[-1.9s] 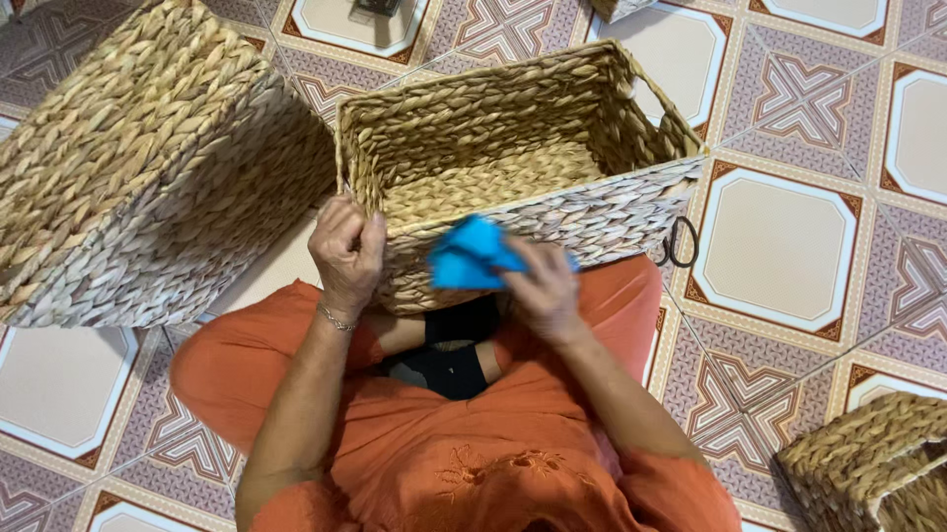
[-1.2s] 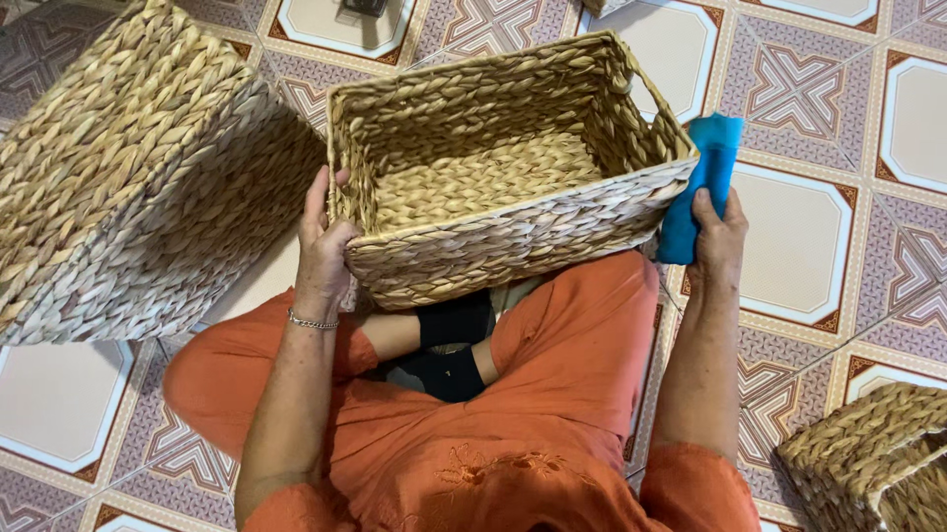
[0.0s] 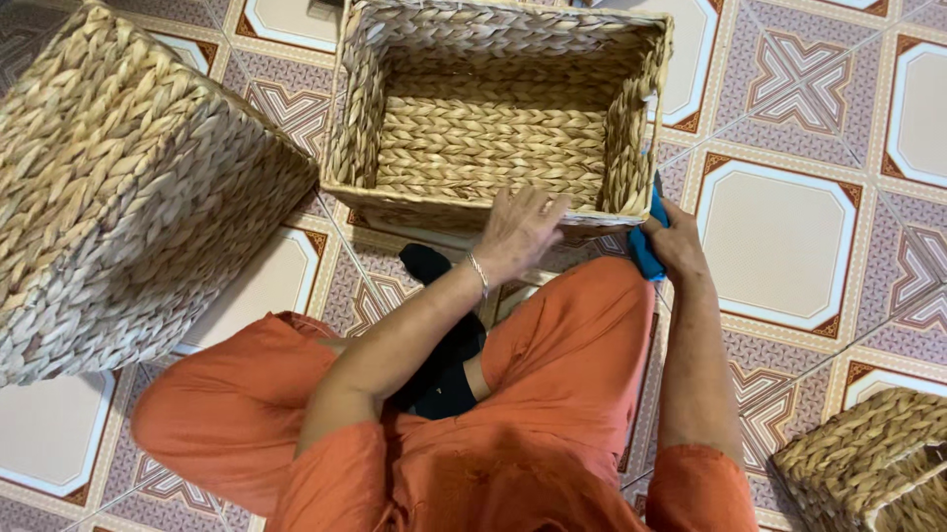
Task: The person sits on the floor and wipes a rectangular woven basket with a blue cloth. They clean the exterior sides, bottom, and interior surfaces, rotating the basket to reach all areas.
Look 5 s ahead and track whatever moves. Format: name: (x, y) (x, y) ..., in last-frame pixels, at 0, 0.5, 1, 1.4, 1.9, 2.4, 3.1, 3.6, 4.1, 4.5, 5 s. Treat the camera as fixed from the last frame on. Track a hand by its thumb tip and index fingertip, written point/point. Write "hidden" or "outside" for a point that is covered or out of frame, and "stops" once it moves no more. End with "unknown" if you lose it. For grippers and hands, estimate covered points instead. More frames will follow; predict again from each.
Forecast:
rectangular woven basket with handles: (496, 121) (472, 130) (435, 138) (435, 138) (435, 138) (435, 138) (435, 138) (435, 138) (435, 138) (435, 138) (456, 148)
blue cloth: (648, 239) (632, 214) (603, 238) stops
black metal scissors: (658, 185) (658, 185) (641, 205) (641, 236) (617, 231) (623, 224) (673, 204) (647, 94) (585, 76) (589, 81) (736, 79)
left hand: (561, 238)/(566, 197) (509, 211)/(467, 220) (565, 108)/(568, 120) (570, 109)/(561, 122) (573, 113)/(565, 112) (559, 130)/(558, 130) (556, 131)/(557, 129) (569, 128)/(564, 132) (566, 127)/(561, 130) (562, 132)/(560, 136) (536, 109)/(531, 102)
right hand: (640, 223)/(640, 204) (628, 216)/(635, 196) (630, 214)/(627, 209) (638, 266)/(653, 253) (606, 260)/(613, 237) (619, 248)/(626, 239) (667, 229)/(685, 217) (654, 115)/(634, 91) (621, 114)/(625, 100) (629, 125)/(633, 117) (731, 115)/(762, 86)

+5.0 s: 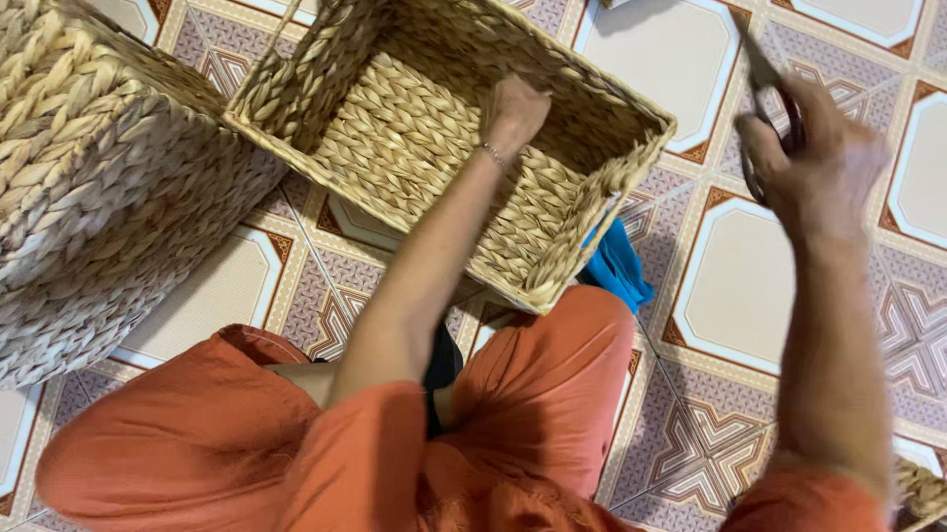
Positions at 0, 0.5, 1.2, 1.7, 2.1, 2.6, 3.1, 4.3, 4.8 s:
rectangular woven basket with handles: (451, 145) (450, 146) (474, 109) (413, 92) (425, 56) (421, 74) (406, 99) hidden hidden
blue cloth: (617, 266) (617, 266) (708, 193) (508, 113) (345, 181) (276, 258) (521, 89) (551, 149) (348, 199)
black metal scissors: (769, 100) (698, 265) (695, 278) stops
left hand: (538, 107)/(533, 99) (567, 283)/(551, 260) (306, 96)/(325, 113) (242, 22)/(267, 69) (224, 13)/(236, 70) (206, 6)/(230, 73) (185, 37)/(252, 100) unknown
right hand: (750, 129)/(785, 99) (635, 254)/(655, 235) (699, 189)/(696, 183) (489, 115)/(518, 59) (444, 196)/(412, 181) (354, 265)/(336, 255) (525, 69)/(510, 23) (571, 117)/(562, 75) (453, 200)/(408, 185)

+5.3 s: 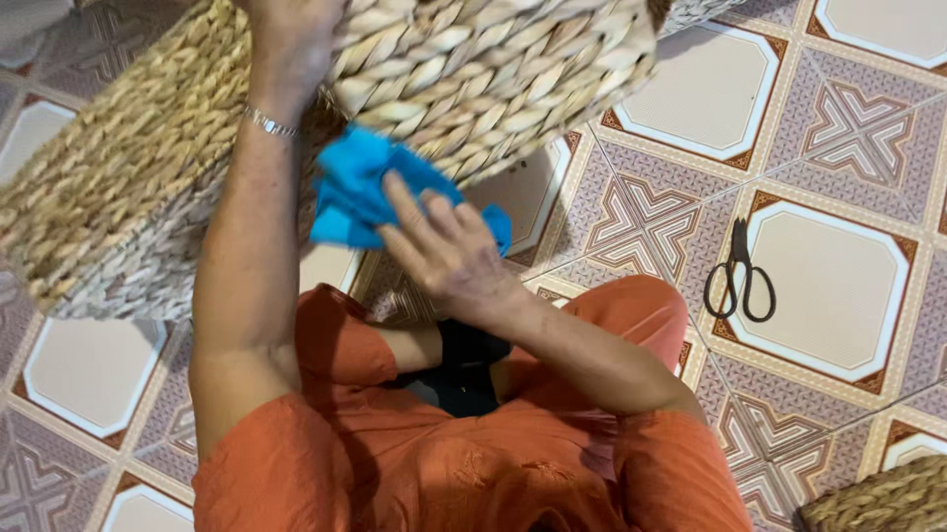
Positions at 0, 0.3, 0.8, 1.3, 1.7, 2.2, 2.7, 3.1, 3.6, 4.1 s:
rectangular woven basket with handles: (481, 74) (443, 108) (428, 126) (494, 125) (549, 134) (520, 124) (505, 135) (517, 131) (496, 138) (518, 144)
blue cloth: (385, 192) (624, 83) (577, 165) (610, 157) (578, 126) (434, 143) (682, 53) (392, 206) (678, 56) (483, 152)
left hand: outside/(336, 9) (313, 8)/(305, 51) (517, 120)/(471, 30) (561, 56)/(522, 78) (367, 113)/(380, 137) (346, 121)/(353, 148) (358, 118)/(362, 154) (345, 111)/(349, 152) stops
right hand: (404, 231)/(396, 217) (623, 139)/(631, 119) (573, 184)/(583, 162) (590, 207)/(615, 178) (601, 177)/(583, 150) (456, 188)/(445, 174) (679, 68)/(681, 38) (413, 252)/(403, 232) (673, 77)/(677, 47) (508, 180)/(503, 172)

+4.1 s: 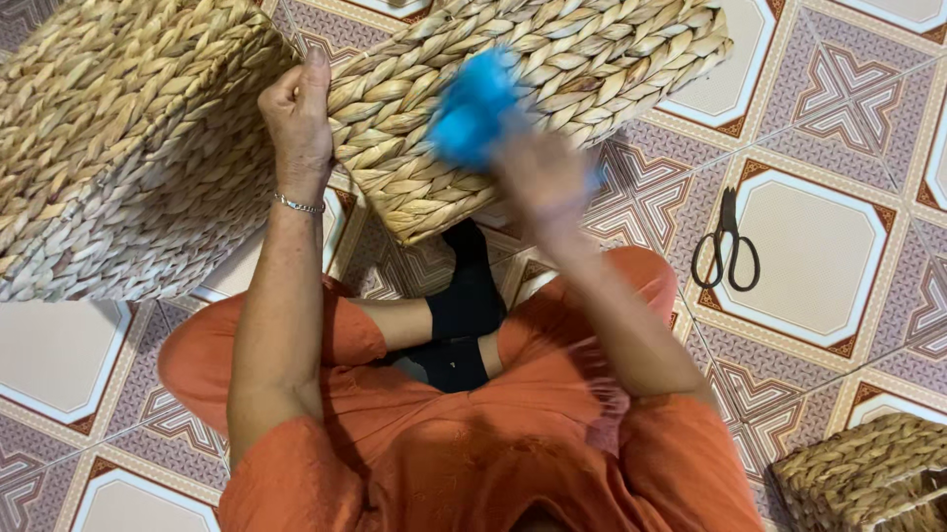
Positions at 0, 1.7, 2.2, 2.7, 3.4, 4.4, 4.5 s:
rectangular woven basket with handles: (518, 100) (534, 104) (542, 90) (535, 113) (532, 132) (536, 145) (535, 142)
blue cloth: (481, 111) (676, 16) (397, 183) (746, 42) (753, 109) (744, 132) (744, 133)
left hand: (317, 53)/(322, 104) (348, 88)/(349, 132) (324, 97)/(341, 137) (353, 117)/(349, 159) (539, 90)/(518, 77) (627, 113)/(620, 99) (631, 108)/(625, 102)
right hand: (508, 145)/(504, 135) (672, 78)/(664, 49) (418, 231)/(406, 208) (720, 74)/(761, 30) (705, 138)/(760, 110) (704, 155)/(755, 129) (706, 154)/(757, 130)

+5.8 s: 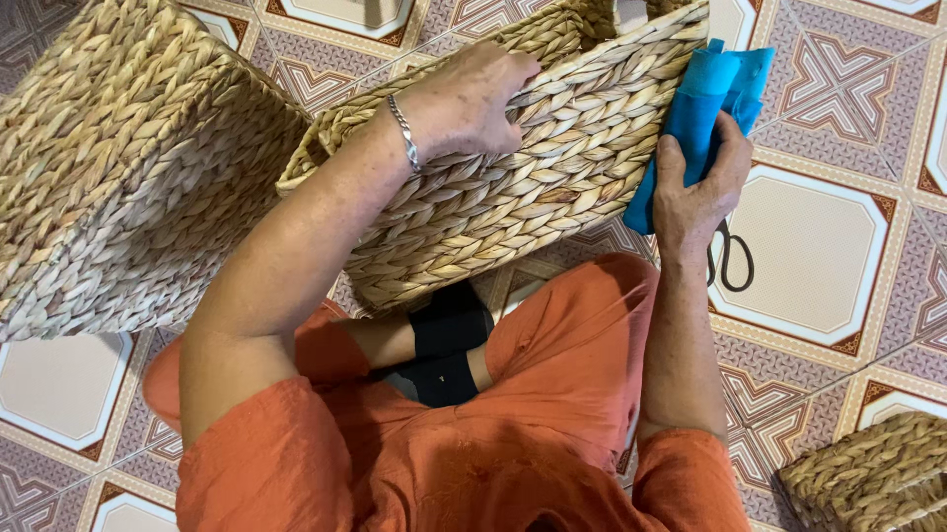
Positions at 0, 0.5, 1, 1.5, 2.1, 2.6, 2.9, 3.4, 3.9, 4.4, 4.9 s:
rectangular woven basket with handles: (503, 155) (505, 154) (486, 106) (461, 117) (463, 102) (477, 100) (512, 106) (593, 94) (577, 131) (551, 147) (567, 148)
blue cloth: (704, 118) (710, 109) (394, 246) (661, 69) (684, 57) (702, 129) (747, 151) (593, 252) (561, 173) (759, 65) (653, 93)
left hand: (501, 131)/(513, 90) (503, 128)/(501, 74) (389, 66)/(350, 89) (378, 54)/(352, 67) (375, 29)/(348, 58) outside/(498, 4) outside/(514, 2) (406, 16)/(397, 65) (459, 40)/(460, 68) (452, 74)/(459, 97) (432, 64)/(433, 101)
right hand: (670, 144)/(717, 114) (671, 143)/(720, 112) (429, 272)/(419, 259) (638, 133)/(637, 97) (670, 92)/(683, 66) (705, 132)/(710, 113) (745, 166)/(766, 142) (578, 295)/(592, 278) (580, 263)/(566, 220) (738, 119)/(773, 63) (680, 136)/(667, 101)

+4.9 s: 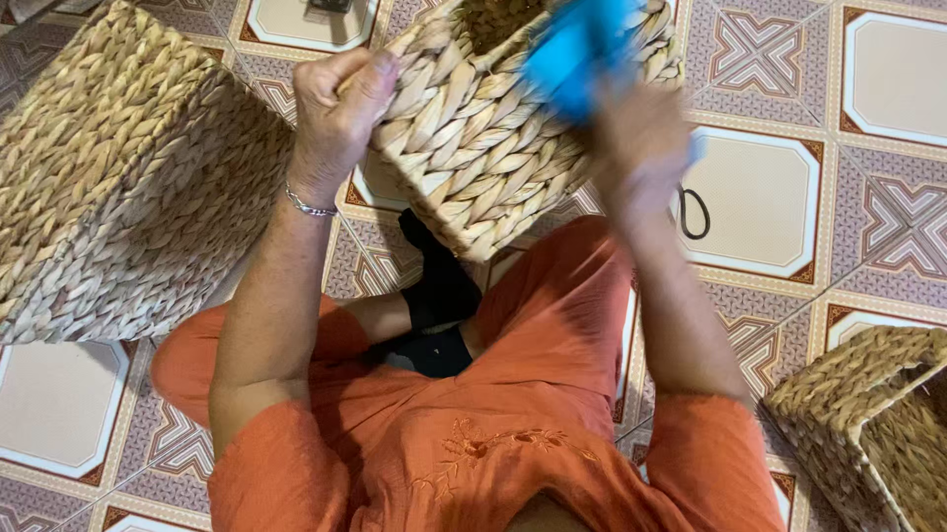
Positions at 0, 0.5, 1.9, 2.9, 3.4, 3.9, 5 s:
rectangular woven basket with handles: (518, 118) (516, 99) (478, 123) hidden hidden (423, 91) (443, 183)
blue cloth: (584, 59) (406, 229) (668, 136) (590, 74) (623, 59) (544, 194) (586, 101)
left hand: (385, 56)/(392, 93) (368, 43)/(382, 77) (486, 96)/(493, 23) unknown
right hand: (615, 93)/(597, 63) (418, 274)/(406, 246) (642, 167)/(674, 136) (578, 125)/(588, 75) (632, 64)/(639, 41) (559, 183)/(548, 180) (588, 128)/(592, 105)

